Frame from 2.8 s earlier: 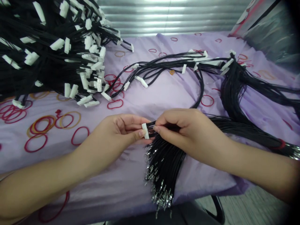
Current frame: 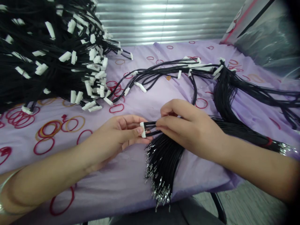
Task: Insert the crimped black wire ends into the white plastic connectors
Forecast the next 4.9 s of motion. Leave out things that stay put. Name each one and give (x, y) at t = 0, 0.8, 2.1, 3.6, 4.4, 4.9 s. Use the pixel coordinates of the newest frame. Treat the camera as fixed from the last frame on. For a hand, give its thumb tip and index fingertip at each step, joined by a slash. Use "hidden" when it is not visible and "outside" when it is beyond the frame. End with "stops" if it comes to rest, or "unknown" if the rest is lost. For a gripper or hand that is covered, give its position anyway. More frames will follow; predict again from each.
black wire with crimped end: (155, 128) (153, 129) (153, 131) (157, 135) (153, 131) (153, 132)
right hand: (161, 125)/(158, 125) (160, 126)/(158, 128) (159, 131)/(158, 135) (161, 135)/(159, 140) (158, 130)/(157, 136) (157, 131)/(157, 136)

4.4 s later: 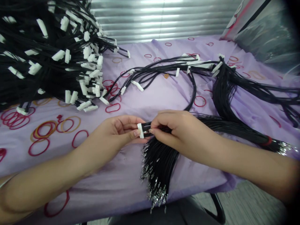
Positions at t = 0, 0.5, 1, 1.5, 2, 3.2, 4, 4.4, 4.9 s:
left hand: (149, 130)/(149, 126) (149, 131)/(148, 126) (150, 132)/(150, 126) (150, 133)/(150, 127) (151, 129)/(147, 123) (148, 131)/(149, 128) (148, 131)/(148, 127) (148, 131)/(147, 127) (145, 125)/(154, 119)
right hand: (154, 130)/(154, 136) (153, 131)/(153, 136) (151, 131)/(152, 136) (148, 132)/(149, 138) (156, 139)/(157, 143) (161, 136)/(164, 141) (159, 132)/(161, 137) (155, 132)/(156, 137) (161, 144)/(157, 144)

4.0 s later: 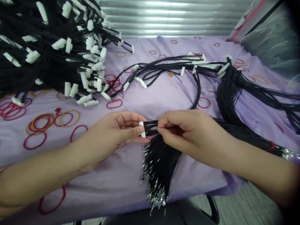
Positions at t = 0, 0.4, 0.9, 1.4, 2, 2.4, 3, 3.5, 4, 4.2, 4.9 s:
white connector with black wires: (142, 129) (142, 130) (144, 123) (190, 86) (137, 125) (139, 106) (136, 120) (133, 127) stops
black wire with crimped end: hidden hidden hidden hidden hidden hidden (148, 134) (153, 127) (153, 129) (153, 128) (148, 128)
left hand: (150, 129)/(151, 126) (150, 129)/(150, 126) (148, 123)/(158, 117) (193, 85)/(202, 79) (145, 122)/(145, 127) (142, 106)/(145, 106) (144, 121)/(146, 124) (142, 125)/(144, 129) (140, 128)/(144, 137) (140, 128)/(145, 131) (141, 128)/(146, 132)
right hand: (163, 131)/(163, 137) (158, 131)/(158, 136) (164, 143)/(159, 143) (169, 153)/(163, 159) (155, 167)/(155, 166) (153, 142)/(151, 141) (151, 139)/(150, 144) (159, 134)/(158, 141) (157, 132)/(160, 140) (156, 134)/(160, 142) (151, 130)/(153, 138)

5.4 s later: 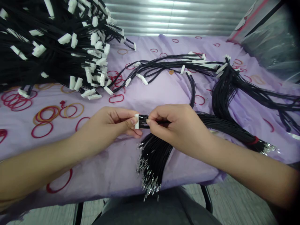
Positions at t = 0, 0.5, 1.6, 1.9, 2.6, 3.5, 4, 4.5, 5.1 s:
white connector with black wires: (137, 121) (136, 118) (137, 121) (138, 121) (136, 116) (136, 118) (136, 118) (135, 114) (137, 117)
black wire with crimped end: (147, 119) (150, 118) (148, 118) (146, 118) (151, 112) (148, 114) (144, 116) hidden hidden
left hand: (143, 122)/(150, 123) (143, 119)/(145, 122) (143, 120)/(149, 120) (143, 123)/(150, 121) (141, 117)/(142, 119) (142, 117)/(140, 117) (143, 118)/(141, 118) (139, 113)/(140, 114) (143, 116)/(143, 121)
right hand: (150, 122)/(151, 129) (150, 122)/(148, 121) (151, 119)/(151, 119) (148, 119)/(148, 120) (158, 123)/(142, 117) (151, 118)/(150, 118) (147, 117)/(147, 117) (153, 138)/(152, 139) (152, 128)/(152, 131)

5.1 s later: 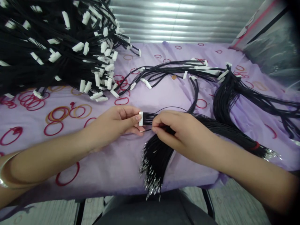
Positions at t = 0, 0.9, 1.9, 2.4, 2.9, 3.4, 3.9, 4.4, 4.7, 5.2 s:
white connector with black wires: (141, 119) (141, 120) (141, 120) (141, 120) (140, 116) stops
black wire with crimped end: (150, 130) (153, 122) (151, 120) (147, 122) hidden hidden hidden hidden hidden hidden
black wire with crimped end: hidden hidden hidden hidden hidden (154, 116) (150, 118) (148, 121) hidden hidden
left hand: (147, 118)/(147, 123) (145, 119)/(148, 122) (146, 121)/(148, 123) (147, 120)/(150, 121) (144, 116)/(146, 118) (145, 116)/(147, 119) (145, 118)/(147, 120) (144, 117)/(147, 118) (144, 113)/(146, 116) (145, 114)/(149, 116)
right hand: (156, 129)/(155, 133) (157, 122)/(157, 128) (155, 122)/(154, 128) (151, 122)/(151, 126) (155, 140)/(156, 141) (158, 120)/(158, 123) (153, 119)/(154, 120) (152, 121)/(152, 122) (154, 139)/(155, 139) (149, 140)/(149, 138)

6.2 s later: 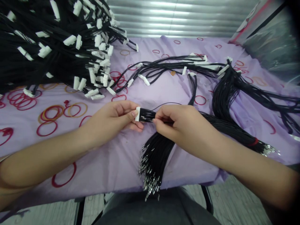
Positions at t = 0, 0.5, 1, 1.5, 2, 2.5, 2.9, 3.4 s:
black wire with crimped end: (153, 119) (152, 122) (151, 120) (146, 119) hidden hidden hidden hidden
left hand: (144, 113)/(147, 116) (145, 114)/(150, 117) (143, 115)/(151, 118) (144, 115)/(150, 117) (140, 111)/(144, 113) (141, 109)/(143, 111) (146, 120)/(142, 114) (149, 123)/(136, 114)
right hand: (157, 122)/(157, 127) (156, 123)/(157, 129) (154, 121)/(154, 126) (149, 119)/(150, 124) (156, 120)/(156, 120) (166, 135)/(163, 136) (171, 125)/(167, 119) (159, 117)/(157, 115)

